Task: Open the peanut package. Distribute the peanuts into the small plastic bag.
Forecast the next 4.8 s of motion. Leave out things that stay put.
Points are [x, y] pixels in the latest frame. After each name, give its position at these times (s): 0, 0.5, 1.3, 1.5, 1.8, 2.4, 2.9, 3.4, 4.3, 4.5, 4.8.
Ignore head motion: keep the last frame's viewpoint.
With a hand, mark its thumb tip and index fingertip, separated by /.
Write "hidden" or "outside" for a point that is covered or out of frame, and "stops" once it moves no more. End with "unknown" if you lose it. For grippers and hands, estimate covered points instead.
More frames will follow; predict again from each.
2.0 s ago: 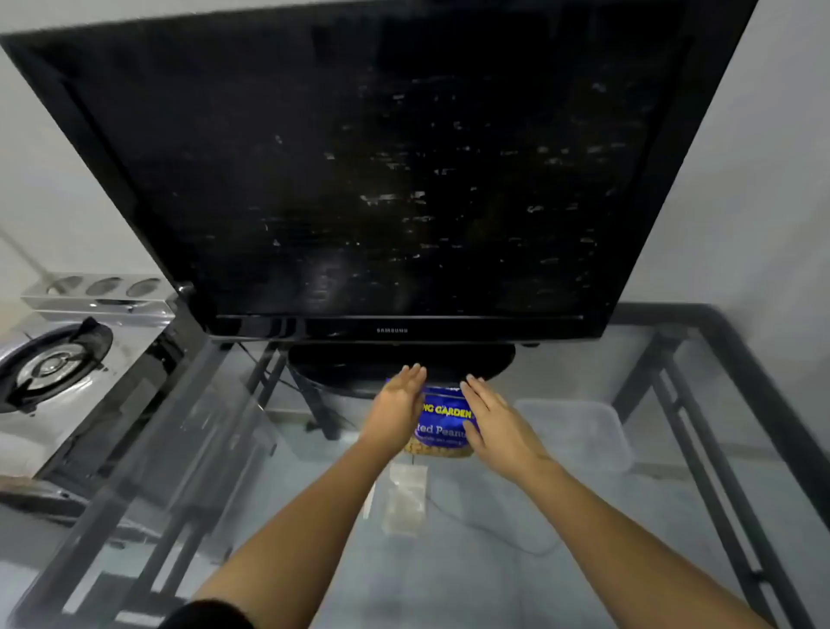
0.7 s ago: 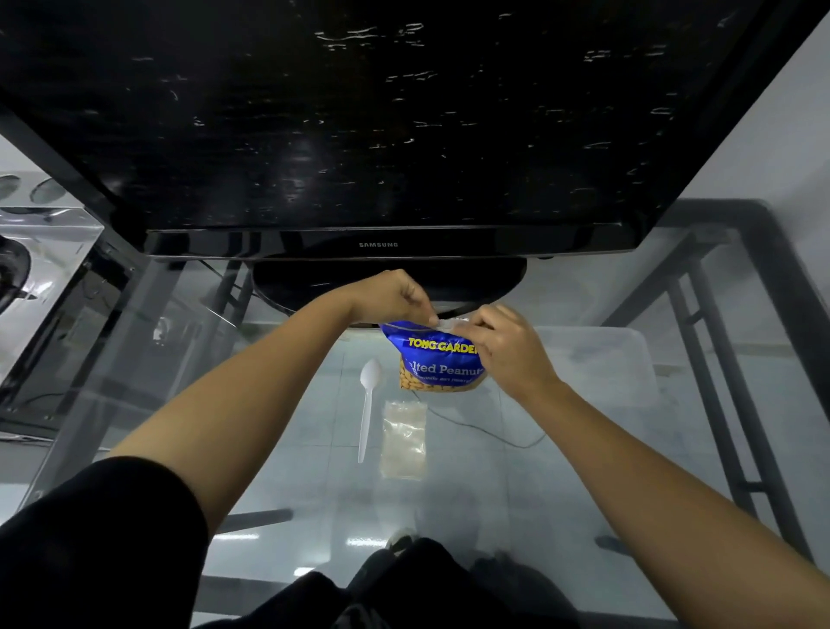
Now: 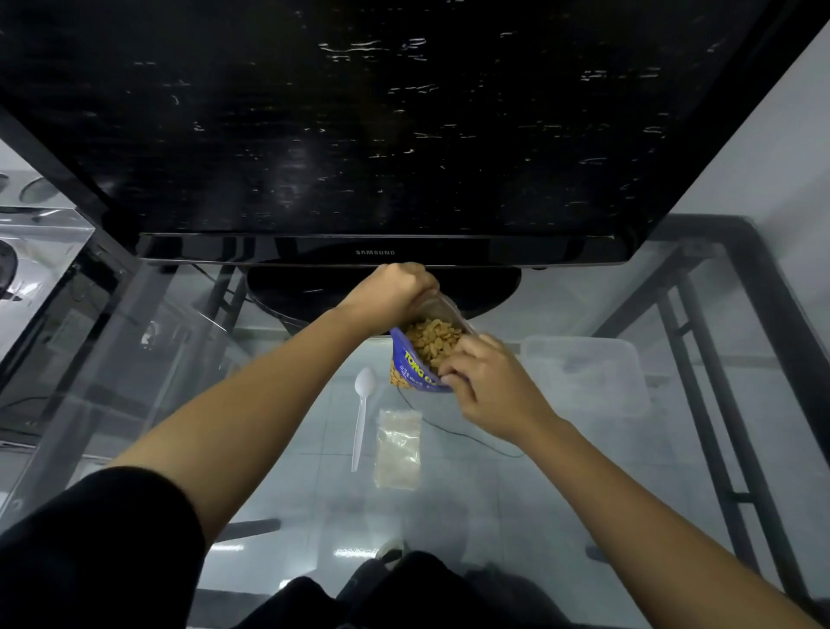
white plastic spoon: [361, 414] [361, 414] [363, 405] [361, 406] [350, 389] [399, 318] [406, 340] [391, 365] stops
small clear plastic bag: [398, 449] [398, 449] [398, 449] [398, 449] [398, 449] [398, 449] [398, 449] [399, 450] [406, 415] [420, 389] [436, 356]
left hand: [435, 291]/[429, 289] [415, 333]/[419, 301] [360, 438]/[342, 435] [355, 436]/[346, 437] [351, 414]/[345, 430] [389, 277]/[390, 285] [376, 299]/[367, 289] [384, 431]/[387, 416] [382, 393]/[391, 399] [383, 369]/[399, 370] [396, 350]/[396, 333]
right hand: [450, 370]/[448, 378] [460, 349]/[466, 315] [452, 340]/[469, 304] [454, 340]/[469, 305] [454, 341]/[469, 304] [453, 342]/[468, 304] [463, 337]/[479, 298] [436, 464]/[453, 419] [429, 414]/[426, 404] [438, 396]/[442, 364] [460, 364]/[464, 323]

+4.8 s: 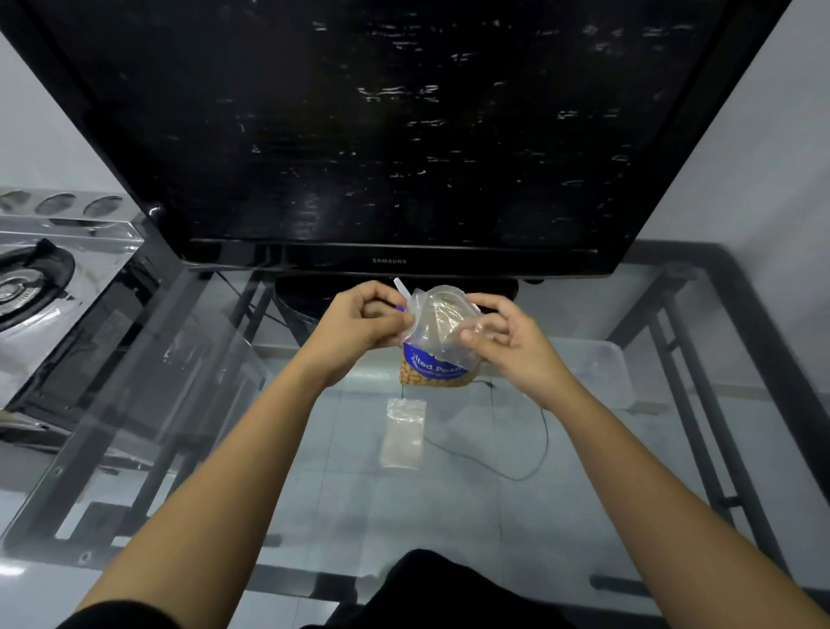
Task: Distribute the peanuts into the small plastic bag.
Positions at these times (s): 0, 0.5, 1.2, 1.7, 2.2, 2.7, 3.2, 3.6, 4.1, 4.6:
white plastic spoon: [403, 291] [403, 291] [403, 291] [403, 291] [403, 291] [427, 299] [424, 307] [411, 282] [450, 234] [430, 307]
small clear plastic bag: [441, 324] [452, 314] [454, 319] [459, 321] [468, 308] [492, 320] [496, 309] [479, 310] [472, 289] [489, 307]
left hand: [408, 320]/[409, 305] [411, 309]/[428, 298] [415, 301]/[420, 305] [434, 310]/[441, 310] [435, 289]/[441, 292] [413, 279]/[411, 298] [382, 287]/[394, 299] [363, 258]/[373, 266] [436, 188]/[433, 212] [418, 281]/[422, 298]
right hand: [461, 333]/[464, 298] [477, 312]/[476, 280] [487, 316]/[498, 266] [438, 343]/[454, 283] [451, 327]/[463, 289] [469, 326]/[480, 309] [474, 320]/[489, 299] [456, 321]/[474, 295] [446, 291]/[467, 272] [468, 309]/[477, 301]

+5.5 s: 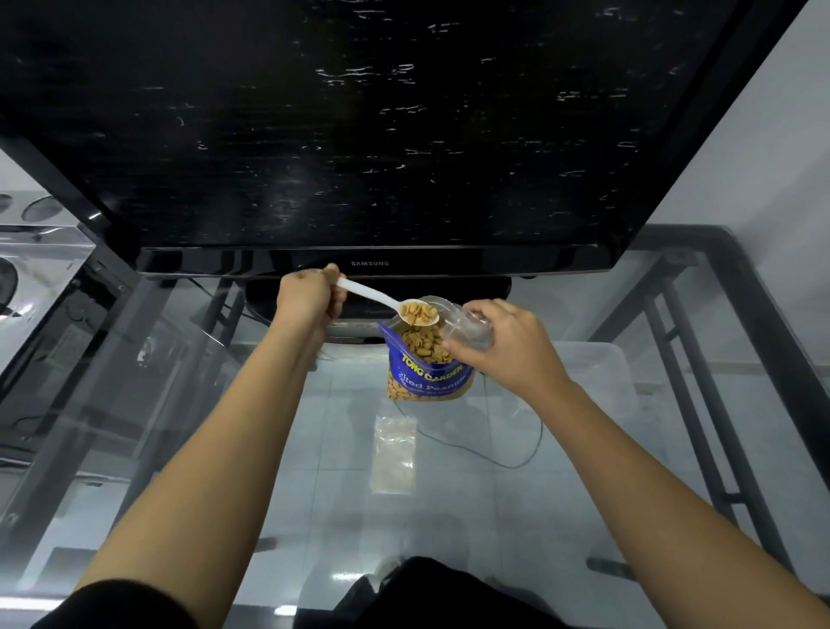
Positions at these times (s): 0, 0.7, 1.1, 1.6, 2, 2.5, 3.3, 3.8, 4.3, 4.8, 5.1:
white plastic spoon: [386, 300] [385, 238] [401, 330] [395, 325] [395, 325] [395, 325] [395, 325] [395, 325] [400, 331] [407, 336] [416, 331]
small clear plastic bag: [468, 328] [464, 314] [488, 345] [515, 464] stops
small clear plastic bag: [394, 455] [394, 455] [394, 455] [394, 455] [399, 458] [404, 464] [446, 373] [446, 357] [490, 333] stops
left hand: [333, 265]/[345, 273] [343, 188]/[357, 210] [376, 295]/[357, 291] [392, 424]/[390, 414] [396, 428]/[392, 412] [396, 441]/[392, 439] [398, 358]/[403, 348] [412, 345]/[422, 339] [387, 298]/[379, 305] [387, 307]/[392, 320] [384, 304]/[390, 314]
right hand: [443, 340]/[463, 306] [469, 316]/[481, 293] [493, 352]/[494, 322] [518, 460]/[514, 435] [516, 460]/[514, 439] [426, 469]/[436, 430] [475, 372]/[485, 321] [416, 383]/[430, 313] [456, 343]/[474, 308] [459, 347]/[471, 324] [469, 341]/[477, 323]

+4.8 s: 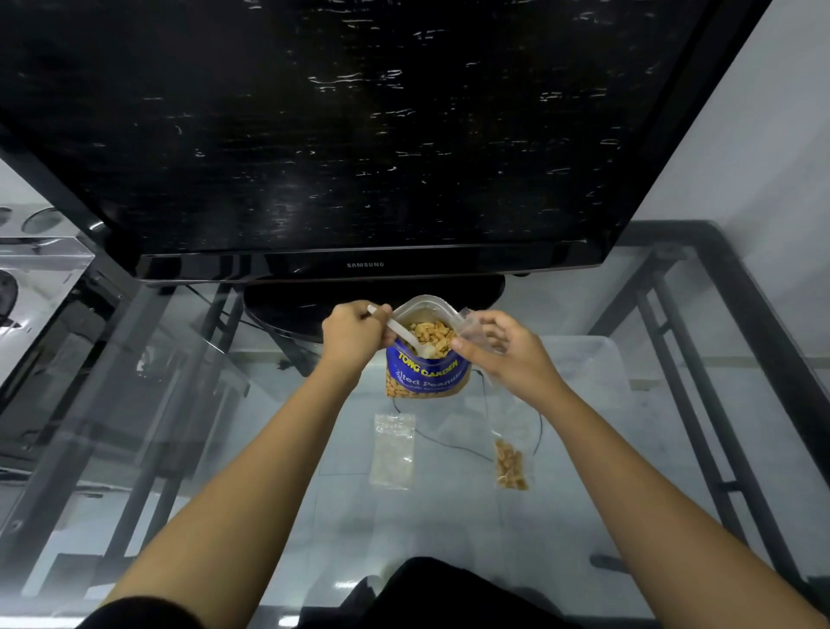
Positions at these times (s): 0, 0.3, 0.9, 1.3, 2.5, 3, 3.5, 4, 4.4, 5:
white plastic spoon: [403, 333] [412, 328] [384, 287] [384, 233] [394, 316] [418, 265] [403, 326] stops
small clear plastic bag: [510, 458] [510, 458] [510, 458] [510, 458] [510, 458] [510, 458] [510, 458] [510, 458] [506, 457] [553, 468]
small clear plastic bag: [480, 332] [483, 328] [456, 315] [451, 296] [474, 317] [450, 308] [482, 314] [481, 382] [479, 458] [524, 466]
left hand: [382, 305]/[388, 318] [380, 302]/[386, 312] [335, 253]/[342, 259] [341, 184]/[354, 207] [351, 289]/[359, 297] [407, 218]/[406, 242] [383, 293]/[388, 298] [472, 406]/[471, 388] [473, 460]/[467, 454] [525, 483]/[511, 447]
right hand: [454, 340]/[465, 318] [462, 335]/[471, 317] [431, 332]/[449, 295] [431, 304]/[454, 277] [451, 332]/[470, 299] [421, 316]/[446, 282] [462, 308]/[494, 310] [468, 359]/[491, 356] [517, 466]/[510, 435] [560, 490]/[554, 454]

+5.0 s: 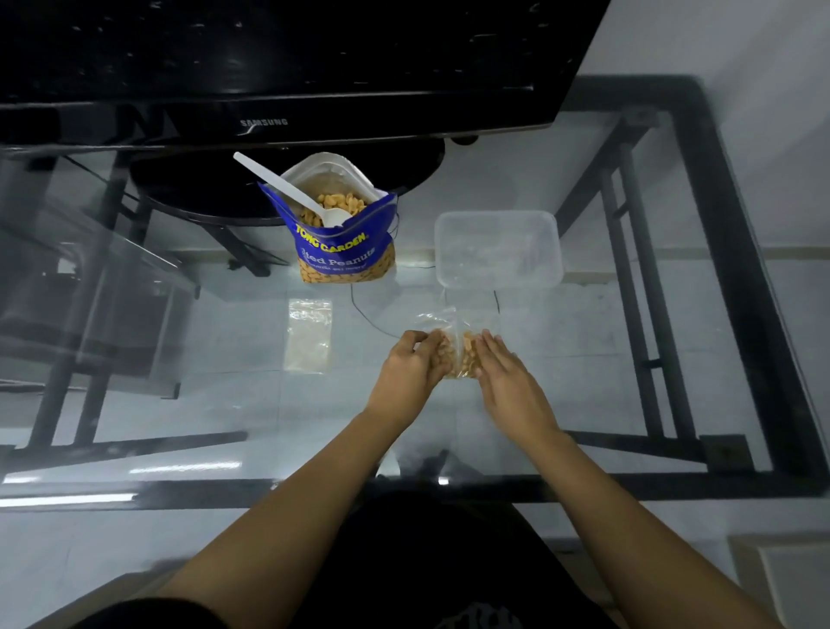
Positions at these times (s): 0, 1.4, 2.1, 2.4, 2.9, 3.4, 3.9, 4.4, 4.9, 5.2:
white plastic spoon: [293, 192] [293, 192] [293, 192] [293, 192] [293, 192] [296, 194] [299, 196] [320, 190] [314, 201] [302, 192]
small clear plastic bag: [309, 336] [308, 338] [274, 311] [295, 302] [314, 249] [308, 203] [369, 171] [378, 201] [376, 199] [382, 177]
left hand: [443, 363]/[434, 330] [295, 317]/[294, 323] [257, 292]/[272, 292] [261, 261]/[279, 261] [272, 231]/[286, 224] [269, 188]/[284, 184] [258, 150]/[245, 157] [296, 167]/[303, 172] [258, 170]/[275, 184] [232, 160]/[241, 171]
right hand: [478, 369]/[478, 336] [327, 329]/[329, 306] [291, 307]/[284, 309] [301, 278]/[300, 277] [342, 264]/[323, 198] [282, 246]/[300, 145] [343, 194]/[367, 144] [350, 213]/[371, 183] [353, 211]/[369, 184] [357, 200]/[380, 162]

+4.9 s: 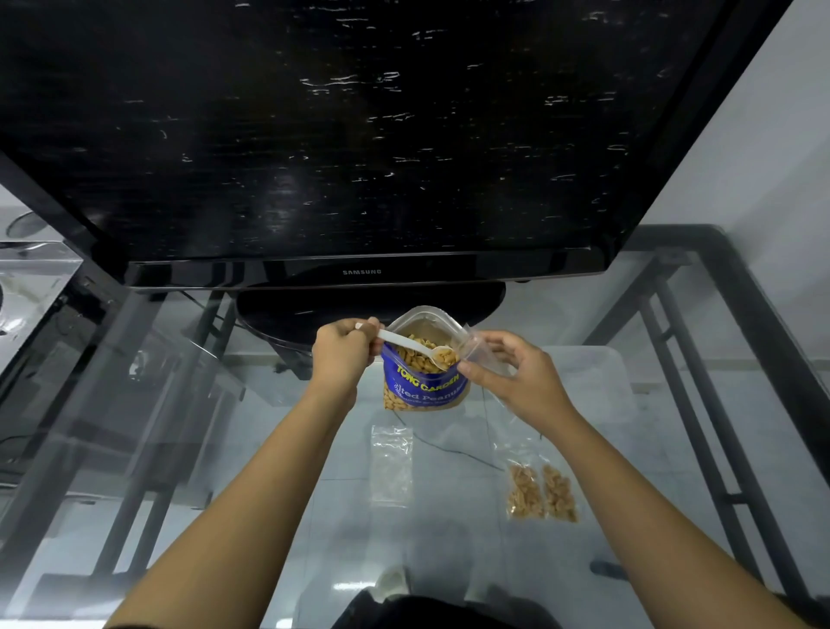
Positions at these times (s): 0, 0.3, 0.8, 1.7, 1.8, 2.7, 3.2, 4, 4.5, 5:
white plastic spoon: [411, 344] [402, 336] [388, 292] [401, 346] [404, 345] [393, 296] [425, 256] [385, 333] stops
small clear plastic bag: [485, 355] [489, 337] [456, 329] [474, 333] [476, 331] [445, 333] [437, 319] [485, 476] [491, 487] [495, 469]
small clear plastic bag: [390, 464] [390, 464] [390, 464] [390, 464] [390, 464] [390, 464] [390, 464] [390, 464] [395, 469] [395, 486]
left hand: [370, 321]/[381, 331] [349, 313]/[358, 323] [344, 250]/[358, 262] [378, 315]/[387, 333] [376, 313]/[386, 330] [358, 246]/[369, 262] [423, 207]/[422, 224] [375, 400]/[369, 390] [391, 440]/[389, 423] [390, 454]/[395, 448]
right hand: [461, 363]/[471, 338] [464, 354]/[480, 320] [425, 343]/[443, 309] [451, 341]/[469, 314] [453, 340]/[469, 313] [419, 347]/[439, 314] [437, 321]/[454, 282] [485, 476]/[481, 441] [496, 486]/[489, 459] [415, 457]/[409, 436]

